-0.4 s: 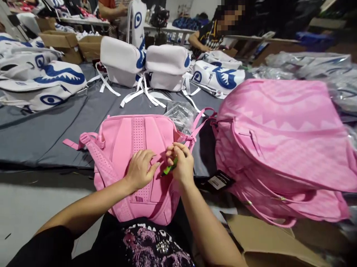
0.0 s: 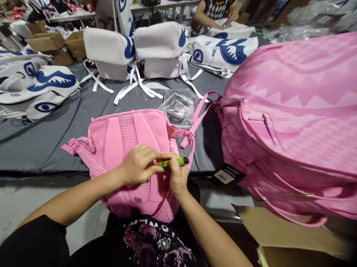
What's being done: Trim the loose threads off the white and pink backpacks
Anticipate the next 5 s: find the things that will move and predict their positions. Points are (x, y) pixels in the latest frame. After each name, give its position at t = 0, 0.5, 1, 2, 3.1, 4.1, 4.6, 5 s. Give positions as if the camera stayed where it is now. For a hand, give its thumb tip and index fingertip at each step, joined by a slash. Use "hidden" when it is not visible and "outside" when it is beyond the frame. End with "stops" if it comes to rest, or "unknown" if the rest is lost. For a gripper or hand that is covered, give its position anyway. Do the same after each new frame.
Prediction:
pink backpack: (134, 163) (140, 165) (135, 167) (126, 152) (125, 148) (126, 148) (122, 162) (136, 192)
green thread trimming tool: (172, 162) (176, 162) (174, 159) (180, 163) (177, 151) (176, 149) (170, 174) (156, 179)
left hand: (163, 165)/(159, 160) (164, 150)/(161, 148) (151, 133)/(146, 128) (157, 160)/(155, 159) (157, 158)/(156, 157) (157, 159)/(156, 156) (148, 154)/(141, 146) (139, 167)/(140, 166)
right hand: (172, 157)/(162, 158) (182, 161)/(172, 156) (179, 161)/(174, 155) (168, 156)/(168, 157) (166, 149)/(167, 155) (167, 146)/(168, 154) (160, 169)/(159, 157) (152, 174)/(143, 169)

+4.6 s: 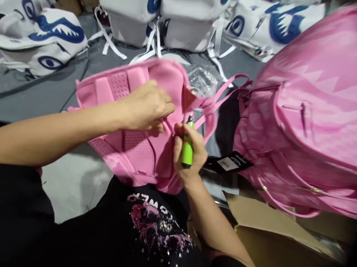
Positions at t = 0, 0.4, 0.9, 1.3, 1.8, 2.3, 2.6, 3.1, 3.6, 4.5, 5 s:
pink backpack: (137, 126) (147, 157) (154, 150) (157, 147) (158, 143) (159, 141) (161, 142) (159, 141) (157, 140) (155, 140) (155, 143)
green thread trimming tool: (187, 145) (170, 149) (173, 148) (185, 141) (186, 117) (183, 116) (183, 116) (185, 117) (182, 128) (170, 126) (168, 128)
left hand: (165, 123)/(159, 113) (155, 133)/(156, 132) (165, 122)/(185, 97) (166, 124)/(191, 100) (169, 123)/(189, 99) (166, 123)/(188, 98) (166, 121)/(185, 97) (169, 122)/(187, 98) (167, 119)/(186, 99) (168, 120)/(185, 99) (161, 121)/(182, 95)
right hand: (177, 139)/(180, 126) (166, 144)/(158, 137) (165, 148)/(163, 139) (175, 138)/(177, 128) (171, 125)/(182, 108) (171, 126)/(179, 106) (170, 127)/(178, 109) (174, 123)/(182, 107) (176, 130)/(170, 125) (181, 132)/(168, 130) (182, 137)/(170, 131)

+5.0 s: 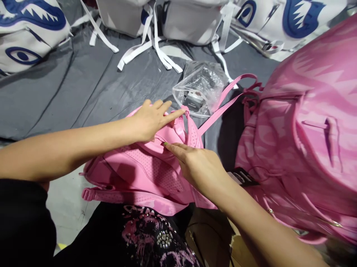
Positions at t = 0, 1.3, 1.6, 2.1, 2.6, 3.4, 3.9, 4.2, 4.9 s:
pink backpack: (150, 162) (148, 168) (144, 168) (141, 167) (139, 167) (137, 165) (142, 164) (141, 164) (137, 179)
green thread trimming tool: (165, 144) (138, 151) (143, 152) (142, 152) (134, 150) (191, 128) (215, 119) hidden hidden
small black and pink card: hidden hidden hidden hidden hidden hidden hidden (193, 105) (136, 145)
left hand: (156, 135)/(181, 106) (124, 133)/(144, 107) (126, 133)/(145, 107) (128, 132)/(145, 107) (126, 130)/(144, 108) (126, 130)/(143, 110) (127, 129)/(143, 109) (130, 134)/(144, 106) (114, 152)/(109, 124)
right hand: (181, 156)/(166, 147) (139, 153)/(133, 143) (138, 152)/(137, 143) (137, 152)/(136, 143) (135, 152)/(131, 142) (198, 105)/(198, 103) (196, 106)/(193, 108) (196, 105)/(194, 101) (140, 145)/(135, 145)

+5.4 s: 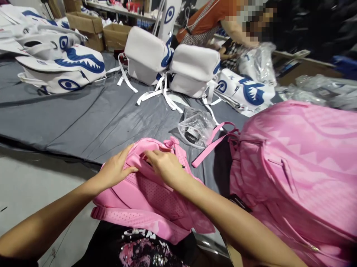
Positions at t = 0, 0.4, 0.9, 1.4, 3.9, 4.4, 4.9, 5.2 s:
pink backpack: (151, 191) (152, 191) (181, 191) outside (89, 98) stops
pink backpack: (298, 167) (298, 167) (298, 167) (298, 167) (177, 161) (160, 166) (156, 165) (154, 164)
green thread trimming tool: hidden (197, 166) (211, 244) (244, 12) hidden outside (199, 204) (191, 190)
left hand: (136, 166)/(135, 144) (135, 164)/(131, 143) (177, 181)/(239, 165) unknown
right hand: (147, 160)/(147, 161) (166, 166)/(162, 168) outside/(185, 214) (225, 16)/outside unknown

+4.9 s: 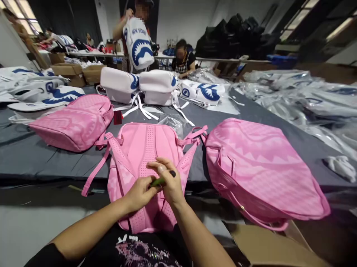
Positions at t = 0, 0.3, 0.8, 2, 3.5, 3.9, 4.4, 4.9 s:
pink backpack: (143, 168) (139, 168) (131, 168) (126, 161) (120, 159) (122, 159) (147, 173) (147, 180)
green thread trimming tool: (163, 179) (166, 176) (162, 192) (183, 163) (178, 157) (178, 157) (175, 169) (175, 194)
right hand: (158, 166)/(155, 162) (159, 173)/(156, 165) (153, 193)/(154, 177) (175, 155)/(175, 161) (167, 153)/(169, 159) (166, 152)/(169, 159) (165, 164)/(169, 160) (156, 179)/(159, 169)

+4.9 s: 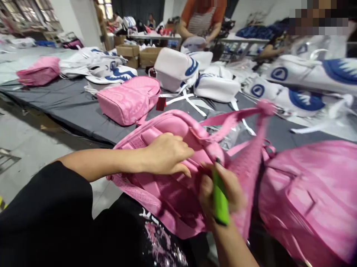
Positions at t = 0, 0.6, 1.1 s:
green thread trimming tool: (220, 197) (191, 181) (210, 171)
left hand: (190, 170)/(181, 158) (187, 149)/(204, 130) (187, 152)/(210, 134)
right hand: (199, 173)/(206, 164) (185, 171)/(184, 162) (198, 163)/(197, 157)

